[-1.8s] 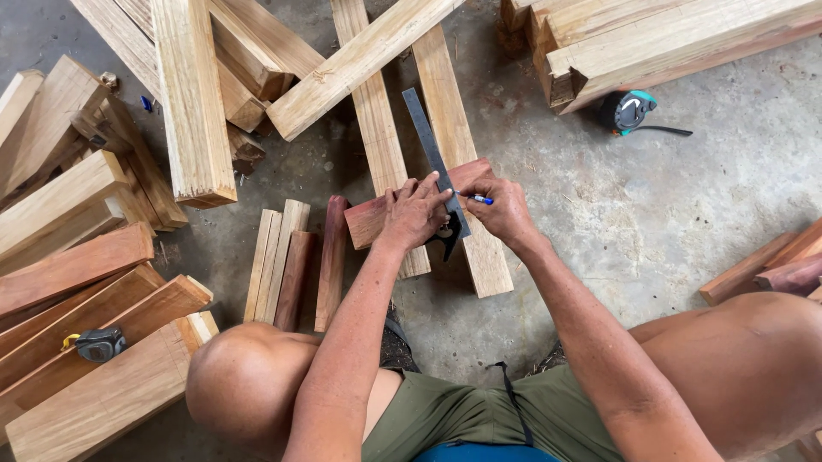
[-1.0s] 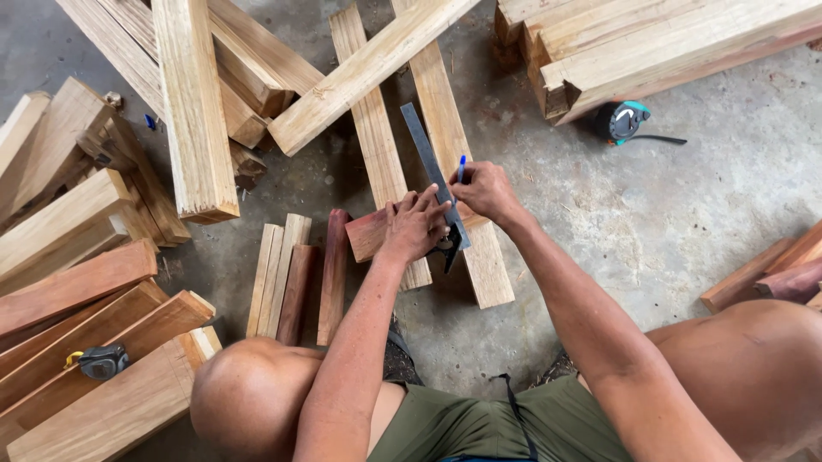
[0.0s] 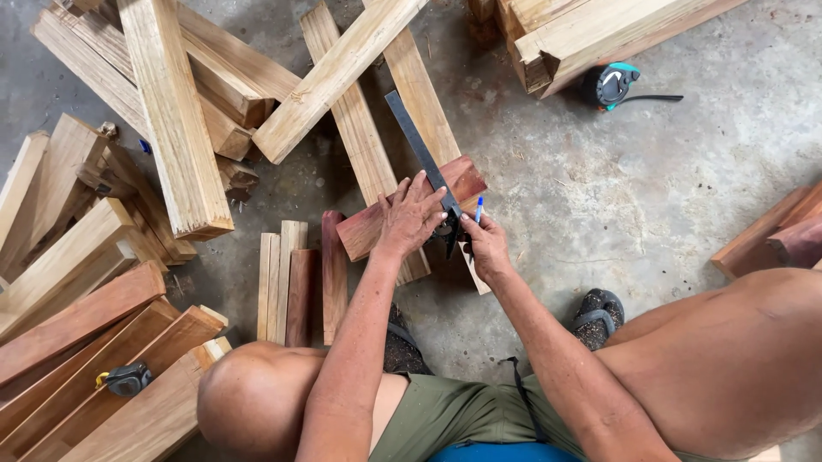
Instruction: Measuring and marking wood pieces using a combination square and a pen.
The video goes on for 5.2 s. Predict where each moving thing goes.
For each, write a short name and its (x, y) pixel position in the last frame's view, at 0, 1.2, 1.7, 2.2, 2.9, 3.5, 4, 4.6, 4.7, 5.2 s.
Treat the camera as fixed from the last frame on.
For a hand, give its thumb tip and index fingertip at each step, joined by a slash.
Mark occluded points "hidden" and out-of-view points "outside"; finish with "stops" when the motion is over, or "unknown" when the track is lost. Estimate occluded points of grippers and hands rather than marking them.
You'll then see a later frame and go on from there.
combination square with steel blade and black head: (434, 177) (436, 176) (435, 174) (436, 175) (434, 174) (421, 169) (308, 198) (355, 213) (356, 215) (361, 217)
blue-capped ballpoint pen: (478, 213) (476, 173) (463, 176) (484, 198) (452, 133) (457, 202) (409, 204) (418, 217) (416, 237) (418, 240)
left hand: (444, 219)/(445, 192) (444, 222)/(448, 194) (439, 218)/(448, 194) (445, 220)/(448, 194) (442, 219)/(446, 191) (428, 204)/(414, 177) (317, 207)/(320, 196) (364, 218)/(370, 218) (365, 215)/(373, 215) (373, 229)/(372, 232)
right hand: (463, 216)/(459, 214) (459, 167)/(460, 164) (454, 184)/(443, 174) (473, 210)/(473, 204) (437, 141)/(440, 141) (446, 212)/(443, 215) (425, 234)/(399, 183) (407, 230)/(406, 207) (418, 260)/(408, 232) (417, 253)/(406, 230)

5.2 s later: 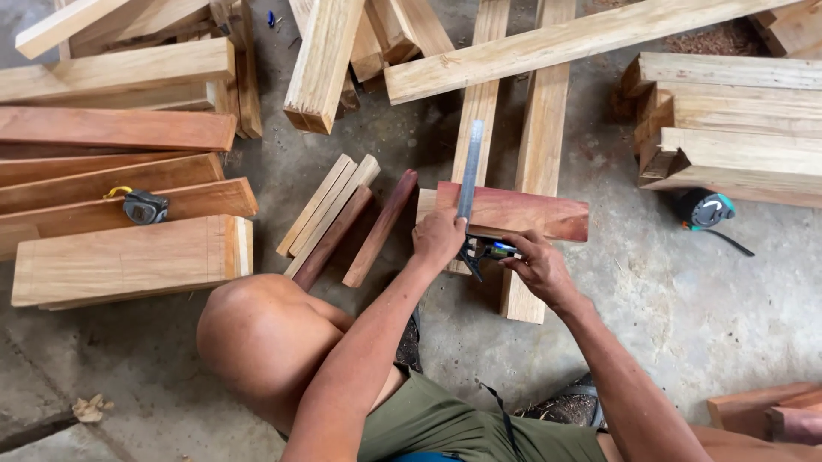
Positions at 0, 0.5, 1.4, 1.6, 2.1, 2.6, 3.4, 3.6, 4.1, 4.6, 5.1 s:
blue-capped ballpoint pen: (511, 250) (512, 248) (512, 248) (513, 250) (514, 249) (516, 249) (516, 247) (516, 246) (528, 227) (456, 192) (450, 196)
left hand: (466, 218)/(459, 219) (499, 253)/(501, 213) (504, 247)/(510, 207) (503, 245)/(509, 205) (504, 241)/(510, 206) (503, 237)/(511, 205) (504, 238)/(512, 205) (505, 242)/(512, 204) (504, 242)/(513, 205) (502, 244)/(506, 212) (507, 237)/(511, 211)
right hand: (502, 261)/(505, 236) (503, 260)/(507, 236) (504, 257)/(504, 232) (503, 257)/(505, 232) (503, 257)/(506, 233) (506, 257)/(508, 232) (505, 255)/(508, 231) (506, 255)/(508, 230) (514, 252)/(514, 227) (447, 199)/(453, 193) (444, 206)/(457, 200)

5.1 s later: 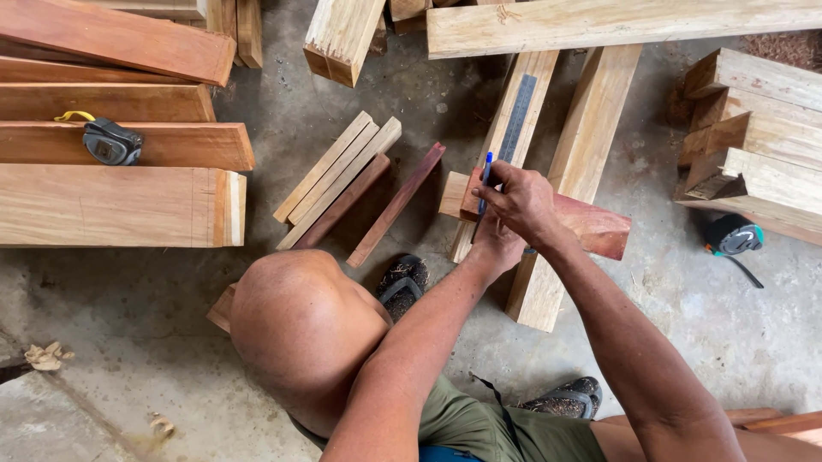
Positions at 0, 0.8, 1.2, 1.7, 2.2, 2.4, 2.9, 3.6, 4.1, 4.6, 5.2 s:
blue-capped ballpoint pen: (485, 177) (477, 202) (497, 211) (551, 236) (543, 239) (544, 239) (540, 239) (543, 238) (541, 239) (543, 239) (483, 178)
left hand: (526, 227)/(536, 199) (540, 215)/(536, 194) (541, 232)/(556, 197) (529, 224)/(547, 194) (531, 242)/(547, 194) (530, 239)/(547, 195) (521, 224)/(545, 192) (524, 228)/(545, 195) (522, 227)/(544, 196) (521, 232)/(545, 196) (520, 220)/(528, 192)
right hand: (476, 187)/(492, 183) (483, 188)/(478, 189) (481, 213)/(487, 211) (545, 253)/(550, 223) (531, 252)/(541, 225) (530, 253)/(543, 225) (533, 254)/(545, 223) (526, 252)/(540, 224) (529, 252)/(540, 225) (530, 252)/(541, 223) (473, 182)/(479, 175)

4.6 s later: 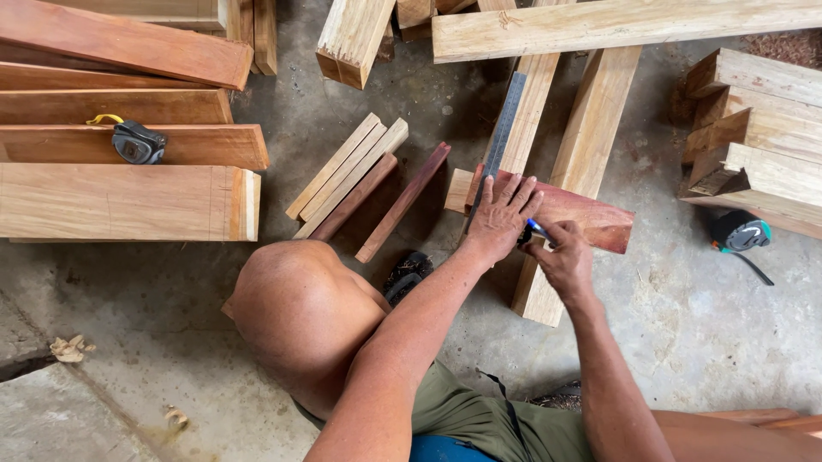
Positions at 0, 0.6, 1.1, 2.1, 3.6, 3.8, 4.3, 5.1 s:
reddish wood block: (550, 209) (547, 211) (542, 210) (560, 212) (545, 208) (522, 207) (517, 213) (528, 215)
combination square with steel blade and black head: (492, 167) (491, 162) (486, 165) (584, 234) (738, 244) (714, 235) (570, 216) (582, 210)
blue-capped ballpoint pen: (539, 231) (477, 173) (485, 144) (600, 277) (712, 332) (688, 322) (580, 290) (575, 285)
left hand: (519, 226)/(540, 190) (518, 214)/(525, 187) (516, 224)/(532, 193) (623, 239)/(596, 203) (526, 223)/(525, 194) (490, 205)/(487, 194) (487, 218)/(469, 243) (560, 250)/(580, 228)
right hand: (527, 245)/(537, 216) (467, 177)/(473, 170) (475, 140)/(478, 140) (598, 252)/(579, 247) (709, 299)/(715, 285) (689, 291)/(693, 279) (570, 268)/(570, 258) (564, 265)/(563, 252)

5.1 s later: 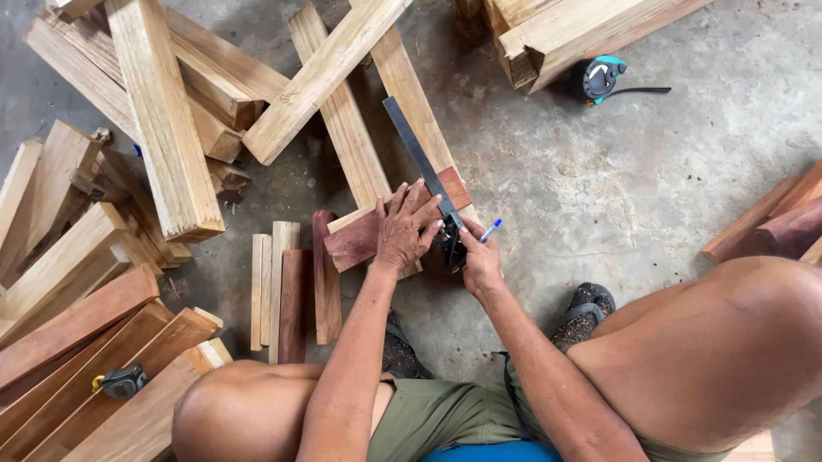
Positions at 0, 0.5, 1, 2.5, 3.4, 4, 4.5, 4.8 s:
blue-capped ballpoint pen: (485, 236) (484, 234) (484, 233) (486, 210) (479, 198) (458, 184) (466, 168) (481, 206)
right hand: (462, 230)/(457, 219) (462, 224)/(457, 213) (464, 222)/(457, 212) (470, 207)/(474, 202) (462, 195)/(465, 190) (443, 183)/(444, 175) (441, 171)/(448, 167) (471, 209)/(466, 215)

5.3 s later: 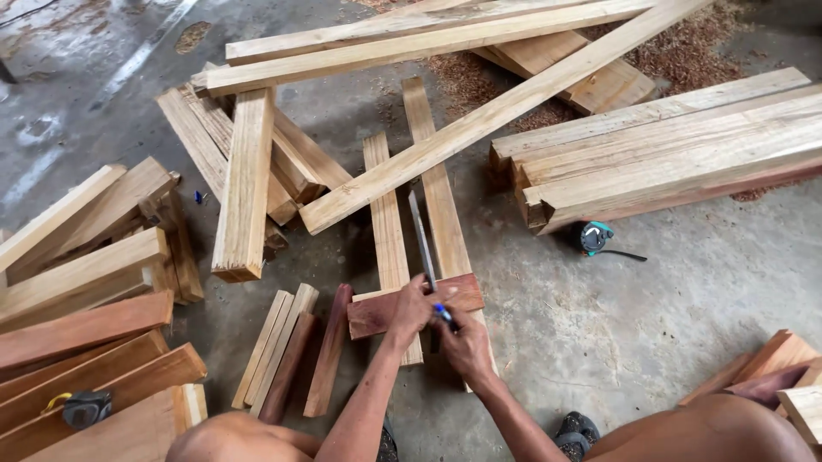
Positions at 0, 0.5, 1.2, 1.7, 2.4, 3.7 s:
combination square with steel blade and black head: (425, 261) (393, 286) (398, 293) (399, 293) (394, 292) (394, 289)
blue-capped ballpoint pen: (447, 317) (427, 324) (440, 323) (450, 328) stops
left hand: (450, 289)/(443, 293) (395, 303)/(400, 300) (354, 316)/(358, 323) (437, 329)/(430, 299) (435, 320)/(433, 292) (434, 318)/(436, 290)
right hand: (436, 315)/(443, 307) (426, 341)/(419, 316) (437, 338)/(434, 316) stops

